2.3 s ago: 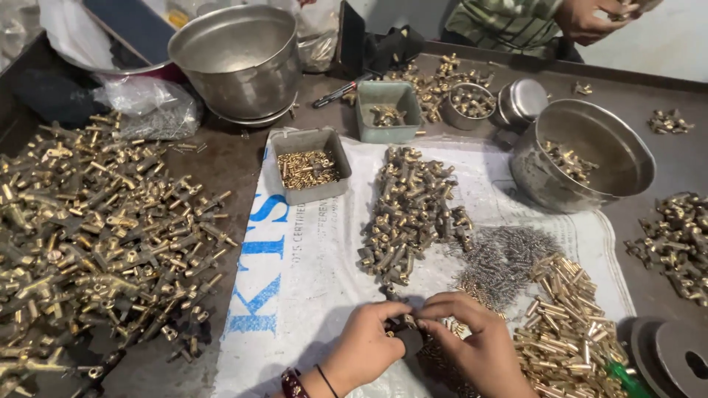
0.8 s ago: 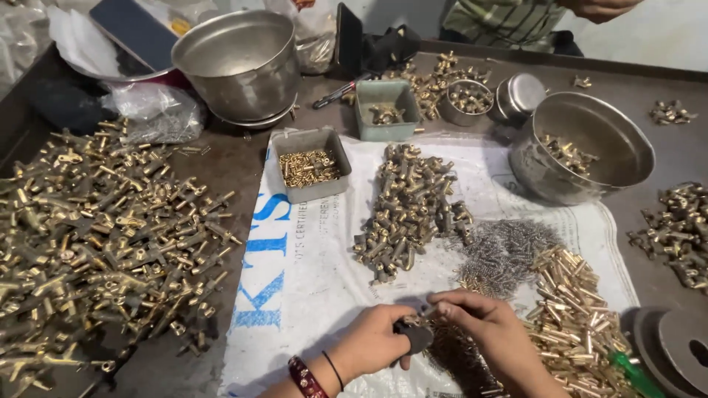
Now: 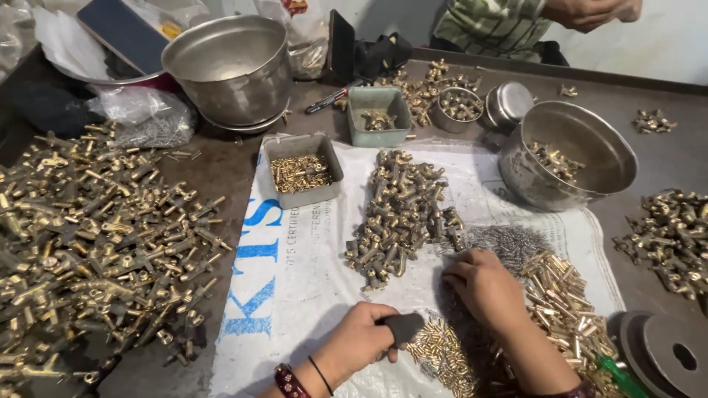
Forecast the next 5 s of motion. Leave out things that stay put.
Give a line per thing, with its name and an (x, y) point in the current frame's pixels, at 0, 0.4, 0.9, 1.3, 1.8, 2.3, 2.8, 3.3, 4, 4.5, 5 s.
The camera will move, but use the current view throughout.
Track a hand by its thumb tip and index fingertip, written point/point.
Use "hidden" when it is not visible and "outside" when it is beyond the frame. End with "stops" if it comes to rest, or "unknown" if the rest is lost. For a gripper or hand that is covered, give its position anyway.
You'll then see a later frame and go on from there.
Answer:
brass fitting body: (396, 322) (389, 320) (393, 333) (456, 232) hidden hidden hidden hidden hidden hidden hidden
brass fitting body: hidden hidden hidden hidden (410, 311) (401, 325) (405, 320) (408, 327) (397, 320) (389, 315) (395, 332)
left hand: (405, 324)/(409, 338) (397, 302)/(403, 325) (396, 303)/(406, 320) (403, 307)/(402, 339) (414, 322)/(424, 308) (405, 338)/(417, 318) (424, 333)/(423, 331) (417, 342)/(420, 335) (414, 324)/(421, 334) (386, 285)/(403, 319) (394, 303)/(401, 319)
right hand: (453, 278)/(450, 267) (428, 305)/(431, 299) (406, 335)/(409, 321) (461, 240)/(466, 229) (448, 292)/(452, 278) (434, 328)/(435, 316) (537, 298)/(546, 291) (438, 318)/(429, 311) (427, 334)/(438, 325) (431, 341)/(428, 325) (417, 332)/(420, 321)

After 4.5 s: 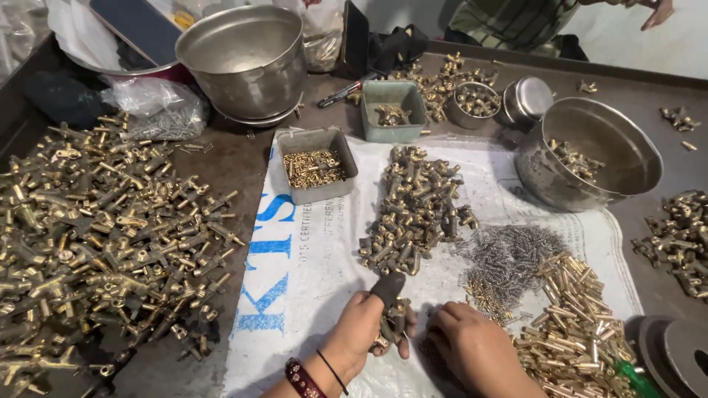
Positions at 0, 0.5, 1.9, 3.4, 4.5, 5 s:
brass fitting body: (396, 314) (402, 330) hidden hidden hidden hidden
brass fitting body: hidden hidden (410, 313) (416, 324) hidden (397, 319)
left hand: (394, 283)/(411, 318) (401, 301)/(408, 318) (421, 324)/(421, 315) (428, 337)/(428, 334) (425, 326)/(434, 334) (401, 291)/(411, 318)
right hand: (439, 340)/(435, 323) (424, 331)/(428, 320) (444, 318)/(448, 305) (529, 302)/(537, 296) (451, 326)/(452, 310) (448, 328)/(448, 313)

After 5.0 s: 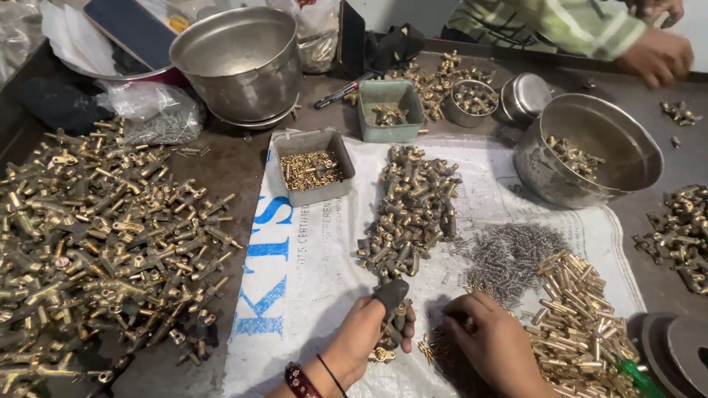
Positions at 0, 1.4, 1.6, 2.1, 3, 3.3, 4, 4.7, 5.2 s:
brass fitting body: hidden hidden hidden (411, 298) (414, 310) (417, 310) (437, 336) (421, 328) (410, 323)
left hand: (400, 290)/(410, 317) (300, 261)/(280, 221) (422, 316)/(414, 270) (422, 316)/(420, 292) (422, 330)/(427, 312) (420, 326)/(435, 314) (440, 359)/(449, 344) (424, 301)/(426, 330) (416, 290)/(420, 328)
right hand: (448, 326)/(447, 311) (449, 264)/(452, 248) (430, 227)/(437, 210) (451, 283)/(446, 268) (551, 316)/(547, 297) (538, 316)/(537, 297) (473, 329)/(466, 308) (479, 308)/(480, 293) (456, 329)/(454, 312)

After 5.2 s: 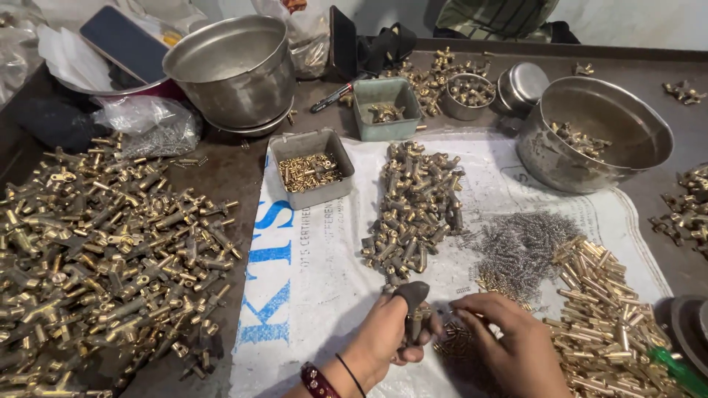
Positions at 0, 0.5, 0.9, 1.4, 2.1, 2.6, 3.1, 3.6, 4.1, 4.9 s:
brass fitting body: (417, 318) (423, 333) hidden hidden hidden hidden hidden hidden hidden hidden
brass fitting body: hidden hidden hidden (399, 281) (432, 322) (435, 319) (444, 326) (432, 324) (419, 322) (422, 334)
long brass pin: hidden hidden hidden hidden hidden (536, 271) (454, 314) hidden hidden hidden
left hand: (421, 285)/(428, 323) (423, 299)/(427, 329) (437, 299)/(438, 323) (422, 295)/(429, 292) (440, 340)/(446, 322) (439, 335)/(445, 317) (449, 347)/(448, 328) (435, 319)/(449, 326) (425, 288)/(435, 326) (429, 302)/(442, 322)
right hand: (465, 323)/(462, 306) (436, 328)/(441, 316) (448, 245)/(442, 225) (469, 281)/(469, 270) (467, 320)/(469, 309) (541, 294)/(538, 278) (471, 312)/(460, 294) (494, 299)/(495, 285) (477, 306)/(478, 293) (440, 322)/(447, 309)

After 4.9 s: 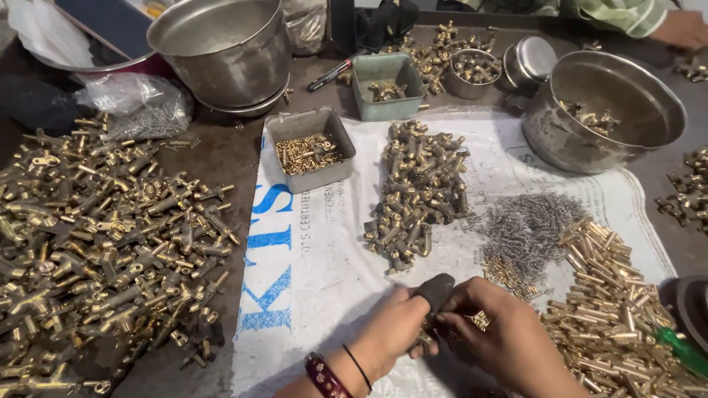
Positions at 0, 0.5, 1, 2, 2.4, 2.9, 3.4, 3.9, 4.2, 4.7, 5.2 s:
brass fitting body: (429, 325) (442, 246) hidden hidden hidden hidden hidden hidden hidden hidden hidden
brass fitting body: hidden hidden (411, 264) (439, 304) (443, 306) (440, 310) (456, 315) (449, 315) (442, 314) (430, 312) (430, 314)
left hand: (436, 293)/(449, 313) (440, 306)/(447, 301) (423, 287)/(433, 279) (450, 323)/(460, 314) (462, 319)/(467, 311) (455, 326)/(464, 311) (461, 331)/(462, 321) (455, 332)/(464, 314) (455, 308)/(469, 314) (437, 276)/(452, 313) (432, 281)/(445, 303)
right hand: (448, 313)/(455, 299) (438, 245)/(440, 232) (441, 254)/(428, 242) (501, 288)/(499, 276) (585, 255)/(597, 248) (483, 306)/(473, 290) (484, 307)/(479, 293) (474, 312)/(478, 301) (478, 313)/(471, 299) (495, 312)/(492, 294) (461, 319)/(456, 301)

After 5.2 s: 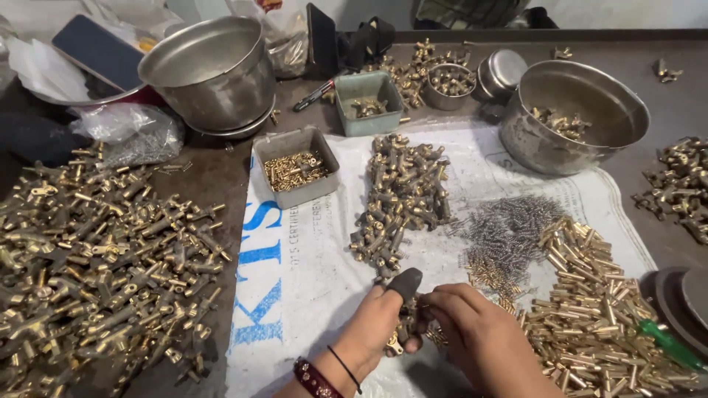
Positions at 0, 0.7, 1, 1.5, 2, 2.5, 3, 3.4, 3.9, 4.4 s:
brass fitting body: (409, 314) (413, 323) (448, 211) hidden hidden hidden hidden hidden hidden hidden
brass fitting body: hidden hidden hidden (372, 270) (425, 301) (422, 311) (427, 307) (427, 315) (431, 319) hidden
left hand: (410, 281)/(423, 301) (418, 285)/(428, 306) (433, 299)/(435, 314) (387, 273)/(406, 271) (430, 322)/(433, 305) (434, 327)/(438, 305) (443, 317)/(442, 311) (431, 329)/(441, 316) (445, 336)/(442, 317) (433, 308)/(446, 322)
right hand: (437, 317)/(431, 299) (434, 321)/(435, 299) (449, 213)/(456, 201) (441, 237)/(438, 213) (459, 247)/(464, 236) (449, 311)/(447, 301) (559, 267)/(562, 254) (538, 261)/(549, 257) (462, 304)/(454, 298) (467, 305)/(459, 290)

